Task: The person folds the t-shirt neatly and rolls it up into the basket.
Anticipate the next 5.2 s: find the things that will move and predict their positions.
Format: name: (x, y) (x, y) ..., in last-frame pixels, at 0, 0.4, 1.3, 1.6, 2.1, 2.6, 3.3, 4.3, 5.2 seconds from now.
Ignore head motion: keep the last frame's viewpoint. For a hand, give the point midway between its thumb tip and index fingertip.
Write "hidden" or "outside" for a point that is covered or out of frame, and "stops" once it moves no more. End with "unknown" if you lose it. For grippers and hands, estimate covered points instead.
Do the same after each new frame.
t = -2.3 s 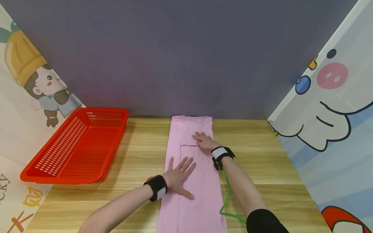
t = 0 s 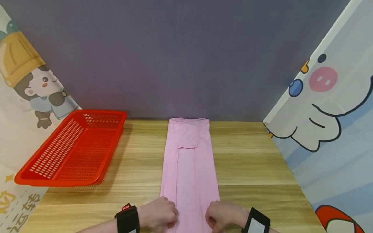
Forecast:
left hand: (170, 232) outside (181, 229) (176, 225) (173, 217) (178, 215) (176, 223) stops
right hand: outside outside (215, 230) (213, 229) (208, 222) (204, 215) (205, 217) (203, 221) (205, 217)

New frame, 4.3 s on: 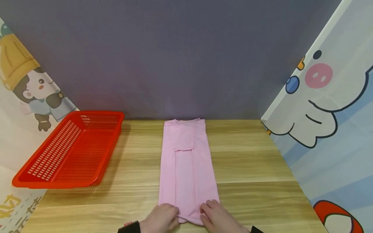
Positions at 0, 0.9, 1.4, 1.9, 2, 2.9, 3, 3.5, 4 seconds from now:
left hand: (176, 225) (174, 224) (181, 225) (175, 229) (176, 227) (177, 219) (176, 220) (176, 223) (180, 218)

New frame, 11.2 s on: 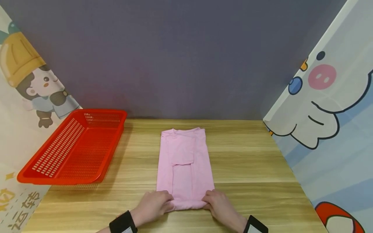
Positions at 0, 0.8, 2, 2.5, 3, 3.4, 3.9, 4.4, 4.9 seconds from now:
left hand: (174, 208) (169, 206) (172, 201) (174, 204) (171, 205) (172, 203) (172, 199) stops
right hand: (204, 209) (204, 206) (201, 204) (200, 200) (201, 202) (200, 200) (199, 201) (199, 201) (198, 198)

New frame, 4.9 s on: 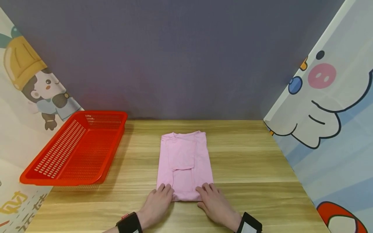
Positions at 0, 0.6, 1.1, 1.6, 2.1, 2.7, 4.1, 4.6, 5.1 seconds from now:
left hand: (172, 198) (174, 198) (174, 198) (174, 194) (176, 194) (175, 191) (175, 186) stops
right hand: (199, 199) (201, 198) (203, 198) (198, 196) (198, 195) (198, 193) (196, 189) (195, 187) (196, 183)

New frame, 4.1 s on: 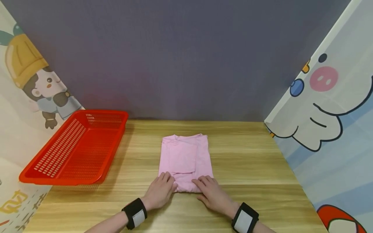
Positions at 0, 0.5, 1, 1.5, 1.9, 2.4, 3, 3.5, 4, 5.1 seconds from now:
pink t-shirt: (186, 164) (186, 164) (186, 162) (185, 161) (185, 161) (185, 161) (185, 159) (185, 159) (185, 157) (185, 154)
left hand: (175, 187) (176, 186) (177, 187) (177, 183) (177, 182) (175, 183) (173, 178) (174, 176) (174, 176) (176, 171)
right hand: (196, 190) (196, 188) (197, 184) (196, 185) (196, 182) (197, 178) (196, 180) (198, 179) (198, 176) (197, 171)

